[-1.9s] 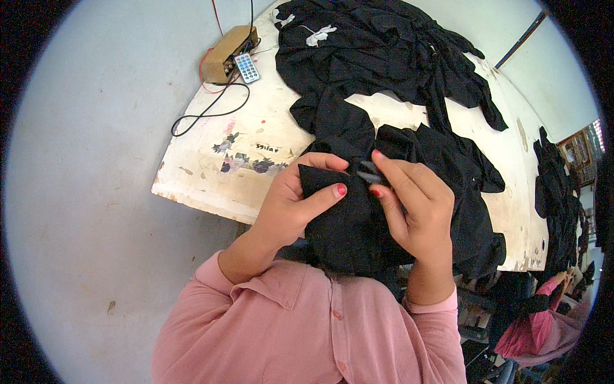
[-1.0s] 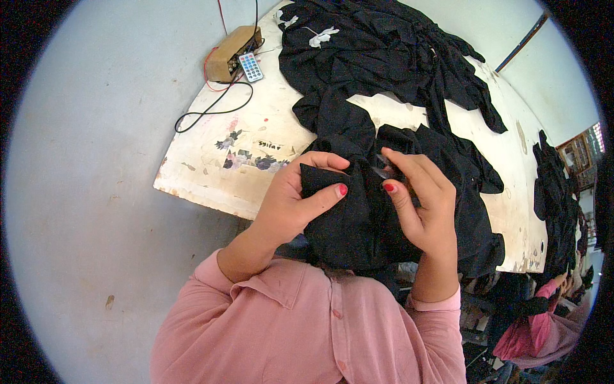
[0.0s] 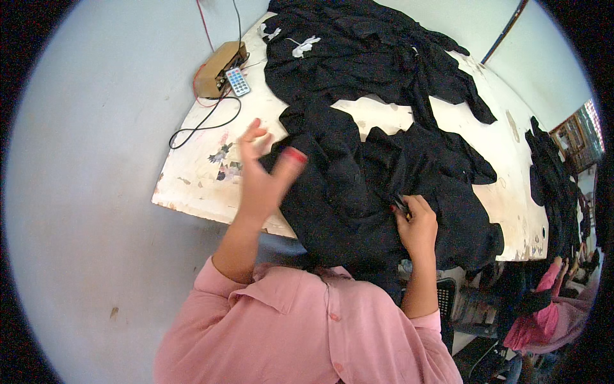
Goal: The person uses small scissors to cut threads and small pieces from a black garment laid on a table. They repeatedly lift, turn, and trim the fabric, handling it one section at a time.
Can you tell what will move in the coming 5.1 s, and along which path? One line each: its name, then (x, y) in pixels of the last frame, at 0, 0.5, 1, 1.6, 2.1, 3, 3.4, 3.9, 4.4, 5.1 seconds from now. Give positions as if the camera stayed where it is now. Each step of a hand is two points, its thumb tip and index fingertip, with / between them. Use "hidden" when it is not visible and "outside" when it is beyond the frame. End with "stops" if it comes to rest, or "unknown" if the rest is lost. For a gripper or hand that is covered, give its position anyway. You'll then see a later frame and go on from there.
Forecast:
small thread snips with yellow handle: (402, 204) hidden hidden hidden hidden (516, 135) (413, 141) (374, 175) (375, 187) (376, 165)
black shirt: (389, 192) (433, 217) (422, 328) hidden hidden hidden hidden hidden hidden hidden
black shirt with white tag: (328, 66) (328, 66) (328, 66) (335, 65) (341, 110) (388, 161) (390, 178) (382, 160) (375, 156) (370, 151)
left hand: (299, 160)/(275, 126) (400, 248)/(421, 218) (358, 211)/(372, 192) (349, 182)/(353, 177) (324, 142)/(347, 149) (277, 83)/(282, 72) (371, 162)/(381, 124) (326, 119)/(332, 102) (328, 151)/(316, 126) (335, 169)/(340, 162)
right hand: (391, 211)/(404, 197) (432, 256)/(449, 236) (437, 358)/(437, 363) (382, 73)/(398, 76) (338, 250)/(332, 238) (505, 126)/(507, 123) (392, 143)/(401, 115) (345, 168)/(372, 123) (345, 183)/(362, 156) (349, 165)/(352, 154)

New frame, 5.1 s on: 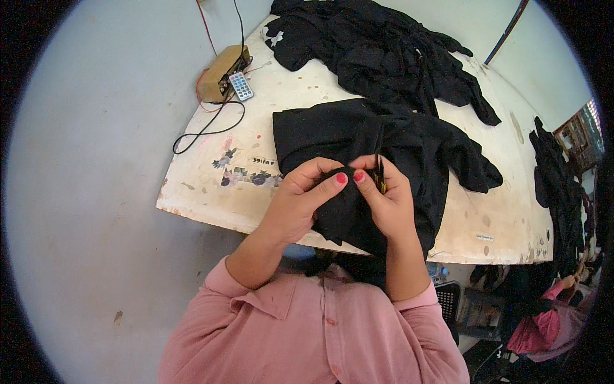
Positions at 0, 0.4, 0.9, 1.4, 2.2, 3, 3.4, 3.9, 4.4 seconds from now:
small thread snips with yellow handle: (380, 173) (391, 179) (384, 174) (368, 182) (372, 182) (398, 182) (406, 209) (411, 204) (384, 199)
left hand: (339, 177)/(344, 170) (342, 176)/(345, 172) (337, 177)/(347, 167) (349, 186)/(359, 173) (351, 189)/(360, 178) (342, 176)/(351, 166) (349, 185)/(343, 158) (346, 186)/(339, 160) (349, 191)/(346, 164)
right hand: (352, 173)/(356, 162) (359, 173)/(363, 165) (383, 182)/(385, 155) (370, 192)/(372, 168) (374, 189)/(373, 171) (385, 185)/(395, 160) (382, 197)/(388, 181) (379, 205)/(380, 203) (383, 212)/(383, 179)

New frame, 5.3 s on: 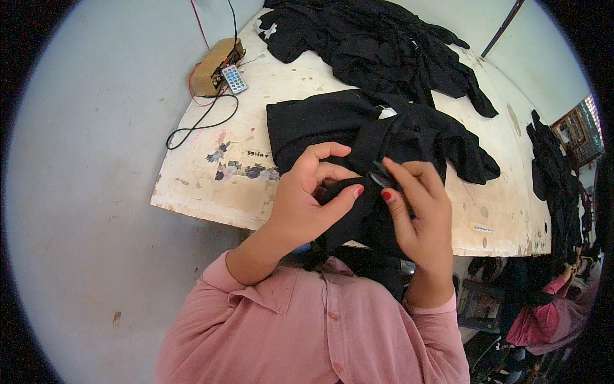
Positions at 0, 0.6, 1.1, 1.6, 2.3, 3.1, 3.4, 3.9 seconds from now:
small thread snips with yellow handle: (384, 179) (375, 187) (371, 209) (414, 179) (390, 199) (369, 188) (383, 205) (390, 193)
left hand: (352, 193)/(340, 151) (348, 189)/(338, 150) (348, 173)/(349, 150) (347, 195)/(354, 189) (346, 179)/(355, 176) (342, 176)/(353, 186) (347, 190)/(356, 190) (349, 209)/(357, 190)
right hand: (387, 191)/(388, 164) (386, 198)/(381, 177) (344, 212)/(366, 178) (397, 180)/(385, 169) (359, 186)/(367, 168) (370, 197)/(367, 172) (364, 197)/(363, 179) (373, 180)/(371, 174)

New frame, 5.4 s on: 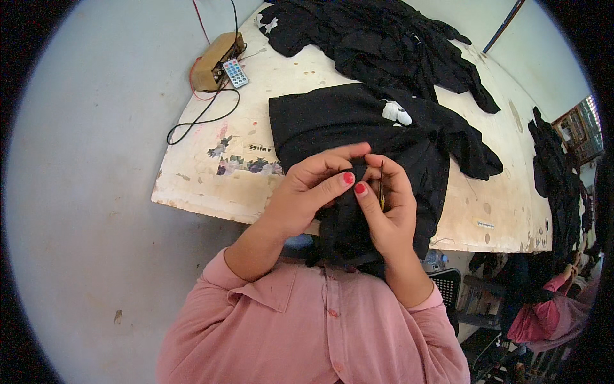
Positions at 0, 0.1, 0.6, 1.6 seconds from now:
small thread snips with yellow handle: (382, 187) (372, 188) (373, 173) (378, 165)
right hand: (356, 186)/(370, 156) (348, 189)/(369, 164) (368, 183)/(370, 151) (360, 164)/(357, 160)

